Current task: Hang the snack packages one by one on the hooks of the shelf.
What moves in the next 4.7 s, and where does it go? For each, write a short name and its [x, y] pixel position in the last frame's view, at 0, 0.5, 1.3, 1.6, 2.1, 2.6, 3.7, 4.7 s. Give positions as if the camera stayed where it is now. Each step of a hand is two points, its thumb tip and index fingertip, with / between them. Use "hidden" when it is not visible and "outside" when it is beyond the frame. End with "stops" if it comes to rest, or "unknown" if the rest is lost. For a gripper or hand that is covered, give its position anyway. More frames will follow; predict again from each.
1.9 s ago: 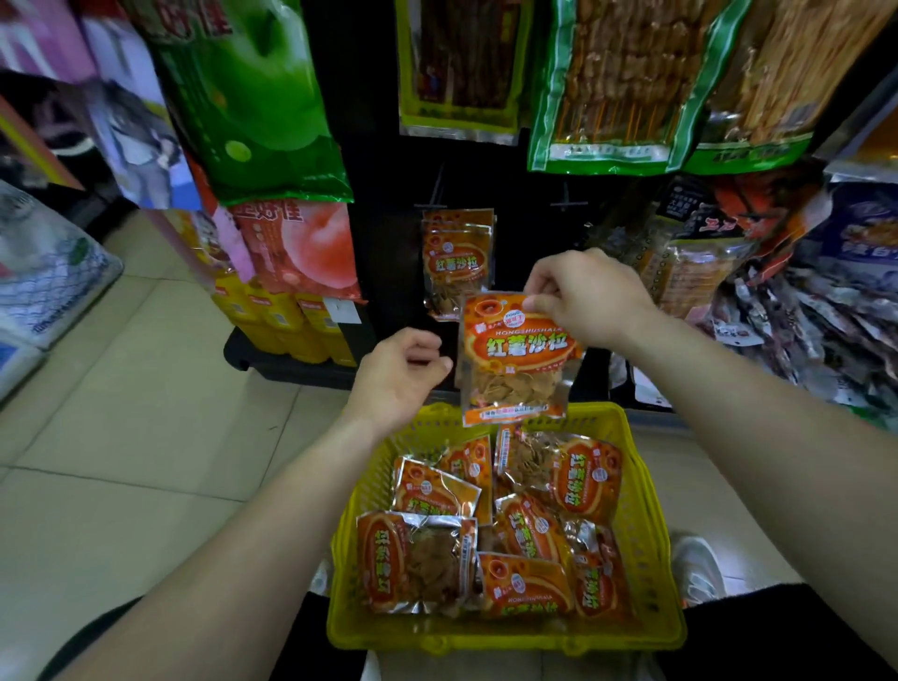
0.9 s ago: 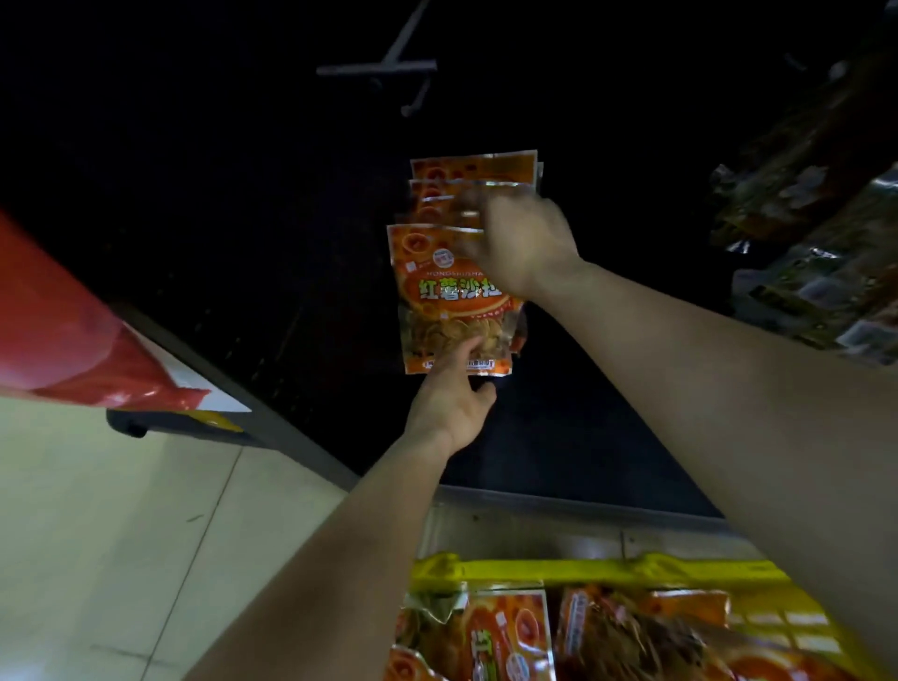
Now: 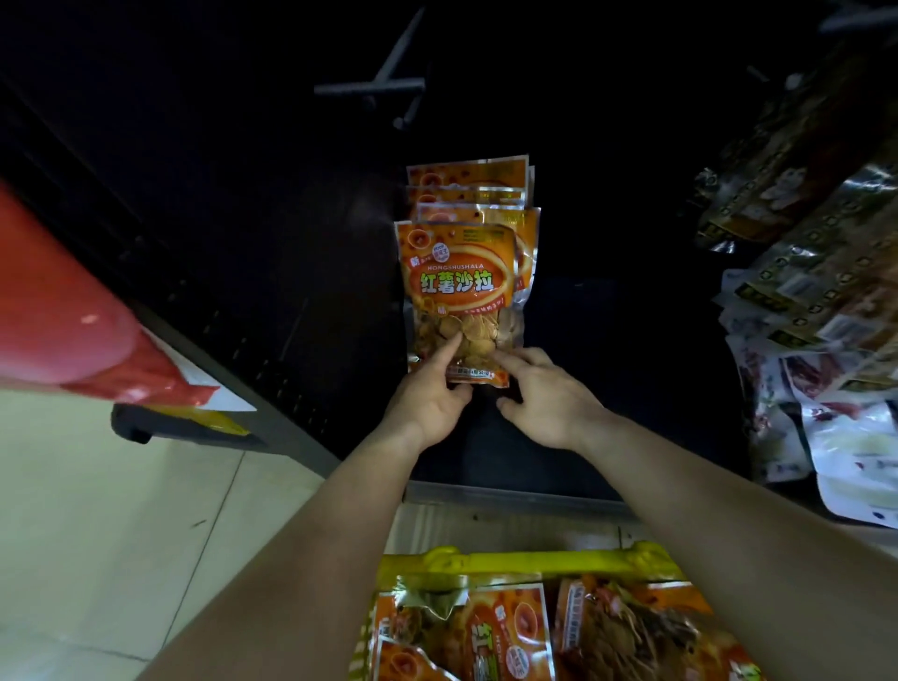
orange snack packet: [484, 635] [484, 635] [484, 635] [484, 635] [555, 669] outside outside outside
orange snack packet: [410, 663] [410, 663] [410, 663] outside outside outside outside outside
left hand: [467, 382]/[458, 326] [454, 469]/[445, 406] outside outside/[423, 618] outside outside unknown
right hand: [497, 398]/[492, 342] [570, 460]/[570, 384] outside outside [643, 669]/outside unknown

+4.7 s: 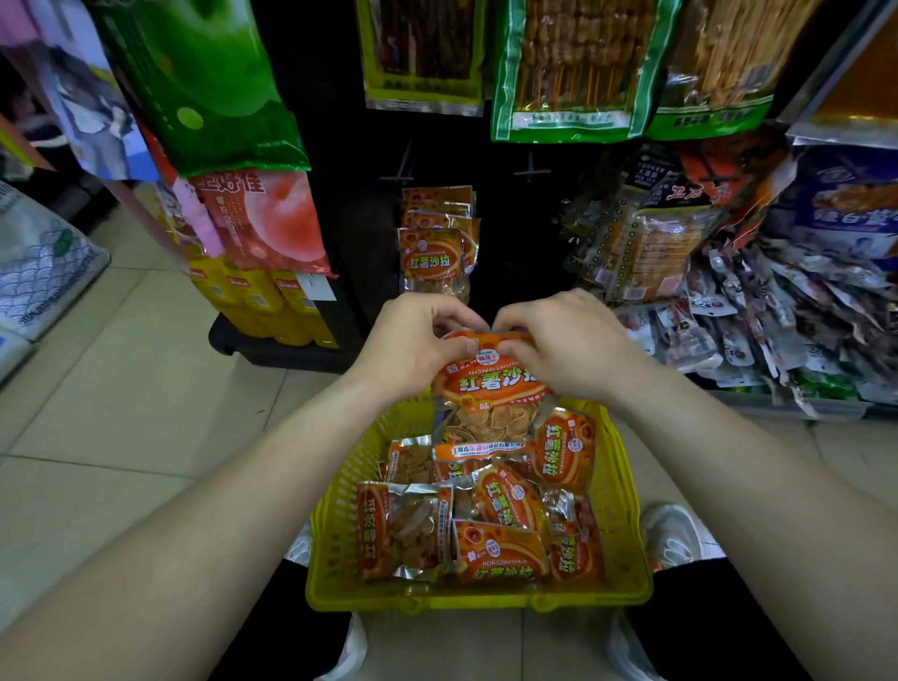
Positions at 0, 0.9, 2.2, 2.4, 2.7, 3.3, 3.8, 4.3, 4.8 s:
orange snack packet: [490, 396] [431, 304] [424, 287] [423, 287] [419, 291] [434, 303] stops
orange snack packet: [483, 389] [426, 304] [424, 285] [424, 284] [420, 287] [437, 301] stops
orange snack packet: [553, 449] [553, 449] [553, 449] [553, 449] [553, 449] [553, 449] [538, 449] [511, 439] [549, 427]
left hand: [478, 345]/[486, 328] [424, 355]/[420, 345] [431, 336]/[427, 305] [432, 340]/[428, 310] [425, 346]/[424, 322] [472, 437]/[466, 412] [509, 423]/[504, 390] [481, 419]/[480, 419] [476, 538]/[469, 518]
right hand: [490, 341]/[487, 333] [437, 272]/[440, 261] [442, 311]/[451, 286] [446, 320]/[456, 292] [461, 332]/[473, 306] [570, 421]/[570, 391] [552, 427]/[543, 423] [532, 409]/[536, 410] [554, 401]/[564, 407]

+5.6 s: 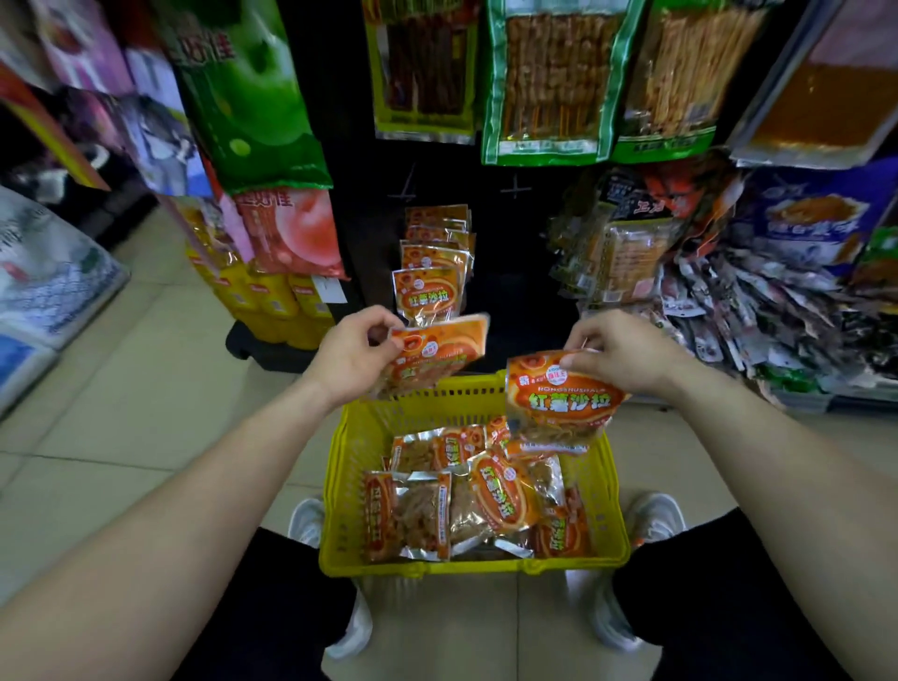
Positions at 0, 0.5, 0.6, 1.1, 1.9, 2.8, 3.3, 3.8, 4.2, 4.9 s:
orange snack packet: [561, 402] [490, 351] [489, 347] [492, 353] [470, 315] [417, 304] [423, 309] [412, 306] [406, 302] [432, 313]
orange snack packet: [435, 354] [468, 337] [472, 335] [486, 345] [466, 309] [417, 301] [423, 306] [415, 303] [413, 298] [441, 313]
left hand: [402, 339]/[404, 339] [442, 311]/[446, 310] [444, 304]/[450, 306] [461, 313]/[456, 301] [379, 335]/[378, 324] [428, 353]/[423, 336] [431, 354]/[429, 338] [429, 357]/[424, 336] [415, 357]/[415, 340] [452, 458]/[447, 443]
right hand: [558, 360]/[569, 361] [492, 324]/[502, 318] [492, 312]/[505, 308] [494, 310]/[515, 293] [484, 282]/[487, 279] [417, 283]/[420, 270] [442, 304]/[436, 275] [434, 300]/[433, 258] [472, 315]/[478, 283] [519, 476]/[523, 457]

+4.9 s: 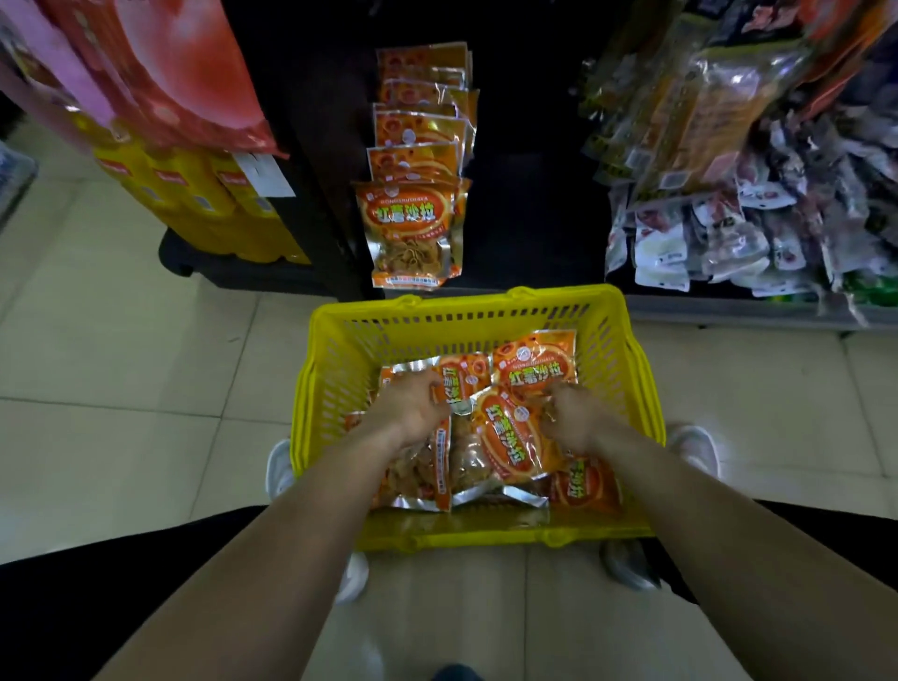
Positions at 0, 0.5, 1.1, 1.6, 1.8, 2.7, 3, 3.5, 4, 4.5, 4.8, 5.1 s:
orange snack packet: [498, 442] [495, 424] [451, 408] [458, 407] [459, 405] [432, 304] [460, 283] [498, 270] [510, 288] [516, 293] [523, 277] [540, 289]
orange snack packet: [536, 369] [536, 369] [539, 394] [539, 424] [551, 418] [569, 402] [513, 323] [536, 291] [523, 304] [528, 305] [536, 287] [550, 297]
left hand: [451, 404]/[445, 383] [490, 392]/[475, 358] [415, 356]/[417, 362] [424, 350]/[422, 359] [426, 348]/[425, 353] [373, 232]/[389, 241] [433, 225]/[455, 232] [492, 207]/[487, 195] [502, 236]/[478, 196] [497, 234]/[446, 169] [478, 214]/[481, 176] [485, 226]/[503, 204]
right hand: [535, 422]/[540, 397] [512, 396]/[506, 390] [547, 352]/[545, 328] [534, 362]/[535, 359] [537, 354]/[526, 350] [601, 312]/[588, 322] [560, 259]/[539, 264] [579, 183]/[562, 184] [563, 206]/[566, 167] [529, 213]/[544, 218] [535, 200]/[538, 199] [533, 218]/[529, 218]

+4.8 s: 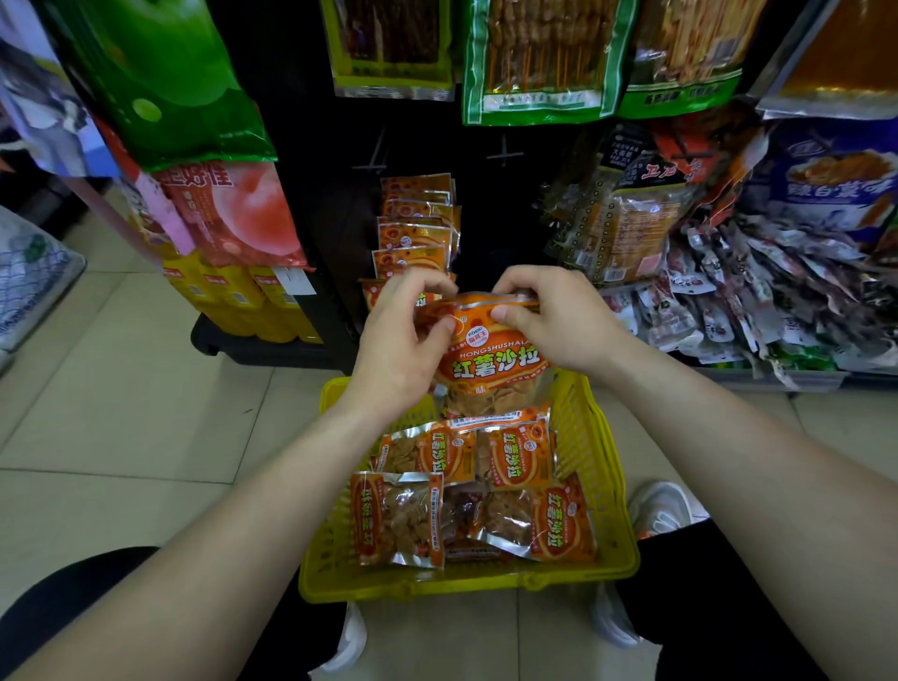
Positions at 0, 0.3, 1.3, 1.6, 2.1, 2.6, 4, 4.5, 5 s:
orange snack packet: [488, 357] [502, 365] [482, 384] [467, 381] [488, 314] [506, 284] [494, 215] [494, 223] [494, 223]
orange snack packet: [494, 365] [505, 372] [485, 390] [470, 386] [487, 320] [503, 288] [491, 224] stops
left hand: [451, 317]/[450, 295] [456, 324]/[467, 311] [450, 333]/[453, 319] [447, 328]/[449, 321] [422, 331]/[416, 308] [440, 337]/[439, 336] [508, 279]/[497, 251] [451, 371]/[446, 347] [436, 484]/[429, 459]
right hand: [489, 307]/[491, 307] [489, 318]/[487, 318] [487, 332]/[484, 327] [471, 350]/[472, 331] [499, 268]/[502, 254] [514, 248]/[515, 239] [518, 247]/[510, 231] [545, 367]/[541, 346] [494, 474]/[500, 468]

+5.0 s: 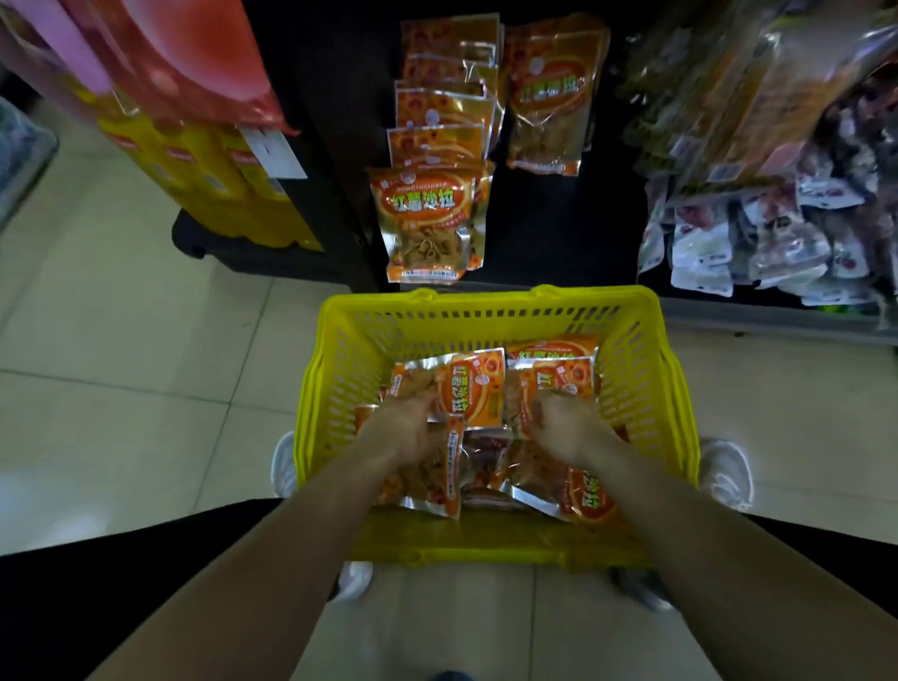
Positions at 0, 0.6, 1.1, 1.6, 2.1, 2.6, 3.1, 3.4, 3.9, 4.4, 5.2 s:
orange snack packet: [452, 389] [456, 383] [554, 358] [560, 326] [576, 307] [603, 227] [618, 275] [599, 264] [574, 305] [584, 306] [514, 327]
orange snack packet: [418, 468] [415, 467] [386, 442] [418, 405] [471, 348] [508, 271] [432, 206] [398, 268] [465, 316] [490, 303] [503, 322]
left hand: [456, 432]/[449, 400] [440, 437]/[437, 423] [421, 382]/[407, 380] [458, 288]/[448, 288] [515, 199]/[495, 202] [416, 251]/[406, 232] [320, 154]/[287, 107] [388, 173]/[378, 149] [493, 220]/[461, 200] [465, 231]/[468, 123] [485, 207]/[457, 201]
right hand: [527, 425]/[534, 416] [479, 390]/[484, 366] [559, 319]/[552, 334] [572, 241]/[554, 263] [516, 224]/[531, 231] [607, 157]/[613, 152] [593, 202]/[598, 186] [600, 177]/[606, 161] [520, 220]/[511, 202] [540, 202]/[522, 199] [524, 215]/[519, 213]

